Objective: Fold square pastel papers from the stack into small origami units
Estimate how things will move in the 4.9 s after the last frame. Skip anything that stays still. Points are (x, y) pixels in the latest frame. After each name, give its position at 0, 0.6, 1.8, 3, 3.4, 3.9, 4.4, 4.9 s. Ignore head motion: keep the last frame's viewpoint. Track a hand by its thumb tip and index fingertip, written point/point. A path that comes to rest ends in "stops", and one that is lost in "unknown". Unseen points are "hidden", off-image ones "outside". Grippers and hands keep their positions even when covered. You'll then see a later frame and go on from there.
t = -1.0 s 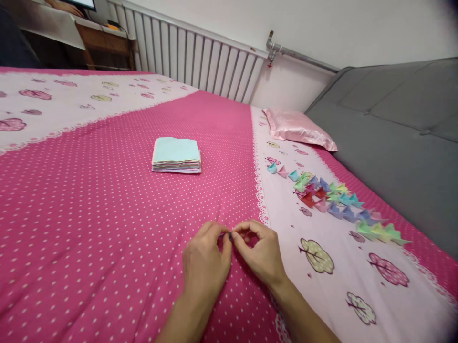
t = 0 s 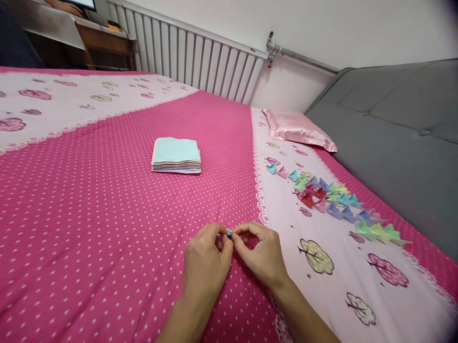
left hand: (223, 238)/(228, 237) (215, 234)/(217, 234) (216, 233)/(221, 232) (227, 235)/(230, 224) (228, 235)/(229, 223) (231, 228)/(228, 224) (229, 225)/(224, 220) (232, 231)/(231, 225)

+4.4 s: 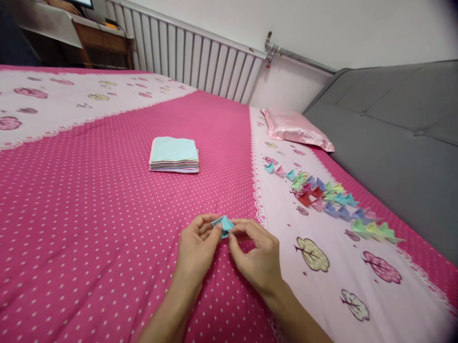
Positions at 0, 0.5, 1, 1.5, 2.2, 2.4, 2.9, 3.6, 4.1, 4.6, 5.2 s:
light blue folded origami paper: (225, 226) (224, 227) (226, 228) (224, 230) (225, 233) (226, 237) (226, 241) (225, 244) (225, 239) (218, 233) (217, 227)
left hand: (225, 223)/(220, 219) (229, 229)/(227, 224) (225, 237)/(227, 219) (228, 227)/(231, 226) (232, 233)/(236, 229) (233, 237)/(239, 231) (227, 239)/(227, 225) (226, 244)/(224, 227) (226, 236)/(222, 225) (214, 230)/(221, 225) (209, 226)/(215, 216)
right hand: (237, 236)/(230, 234) (235, 233)/(232, 235) (234, 233)/(231, 233) (235, 229)/(229, 229) (236, 232)/(226, 233) (233, 233)/(227, 236) (227, 234)/(226, 226) (227, 242)/(227, 229) (229, 236)/(232, 225) (234, 237)/(232, 227) (230, 237)/(225, 225)

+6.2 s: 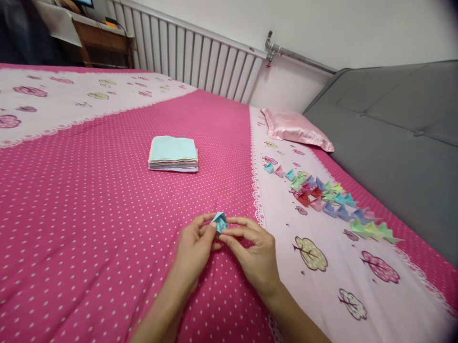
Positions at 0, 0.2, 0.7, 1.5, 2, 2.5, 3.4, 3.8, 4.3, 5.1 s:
light blue folded origami paper: (220, 223) (221, 224) (227, 234) (230, 239) (230, 240) (230, 240) (227, 238) (234, 227) (231, 222) (226, 221)
left hand: (220, 222)/(219, 215) (221, 222)/(221, 216) (226, 230)/(229, 225) (231, 233)/(233, 228) (232, 233)/(233, 228) (228, 235)/(230, 228) (227, 223)/(225, 223) (235, 227)/(230, 222) (233, 224)/(232, 222) (229, 223)/(224, 219)
right hand: (225, 235)/(221, 231) (222, 239)/(222, 236) (236, 229)/(230, 218) (235, 231)/(229, 221) (237, 229)/(229, 222) (238, 225)/(229, 222) (231, 230)/(229, 225) (242, 222)/(242, 219) (238, 228)/(238, 224) (238, 231)/(229, 220)

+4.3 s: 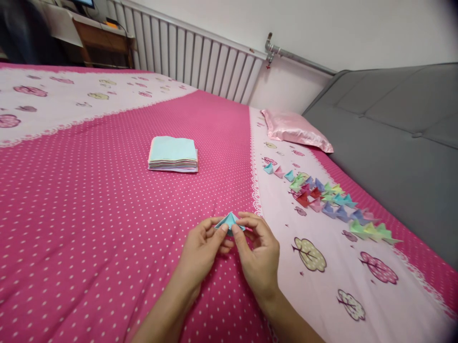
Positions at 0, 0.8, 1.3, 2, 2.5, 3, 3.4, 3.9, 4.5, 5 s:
light blue folded origami paper: (230, 222) (225, 222) (226, 223) (225, 224) (228, 228) (225, 229) (218, 230) (224, 239) stops
left hand: (232, 225)/(231, 223) (228, 223)/(223, 220) (227, 223)/(221, 219) (230, 230)/(225, 223) (225, 218)/(233, 225) (230, 232)/(231, 224) (222, 229)/(223, 227) (227, 235)/(225, 233) (223, 242)/(220, 230) (223, 242)/(222, 232)
right hand: (237, 229)/(237, 224) (237, 232)/(228, 220) (238, 235)/(233, 229) (237, 231)/(233, 229) (230, 229)/(229, 229) (235, 228)/(227, 230) (231, 234)/(220, 233) (227, 234)/(222, 228) (222, 240)/(222, 238) (224, 235)/(221, 232)

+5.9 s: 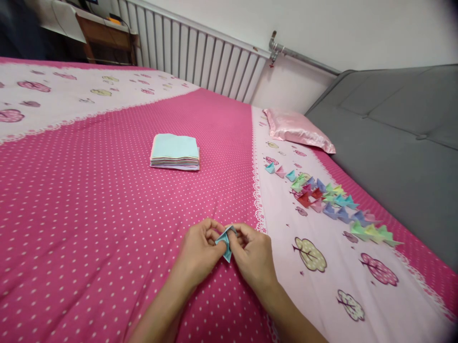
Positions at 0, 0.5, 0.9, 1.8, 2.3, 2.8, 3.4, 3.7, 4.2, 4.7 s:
light blue folded origami paper: (225, 242) (226, 239) (226, 236) (226, 239) (225, 242) (224, 242) (226, 238) (225, 240) (230, 233) (231, 235)
left hand: (227, 243)/(225, 236) (227, 238)/(225, 229) (226, 233)/(223, 225) (226, 235)/(225, 228) (223, 230)/(222, 231) (222, 228)/(221, 232) (226, 239)/(225, 228) (226, 245)/(226, 228) (229, 221)/(233, 229) (231, 223)/(236, 242)
right hand: (230, 231)/(223, 235) (226, 238)/(221, 224) (224, 243)/(219, 224) (226, 232)/(222, 226) (225, 233)/(221, 228) (224, 235)/(220, 229) (227, 232)/(224, 226) (228, 231)/(225, 226) (233, 225)/(231, 222) (233, 226)/(231, 228)

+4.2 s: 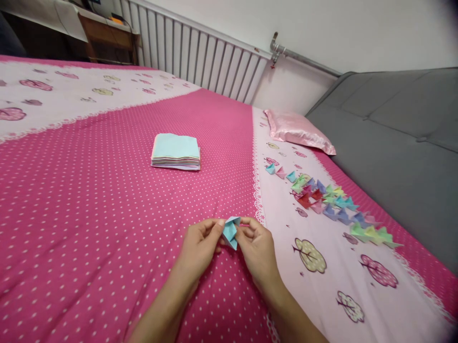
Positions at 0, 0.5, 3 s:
left hand: (230, 221)/(234, 229) (232, 223)/(237, 242) (218, 236)/(218, 224)
right hand: (234, 225)/(232, 222) (233, 226)/(231, 228) (229, 235)/(227, 236)

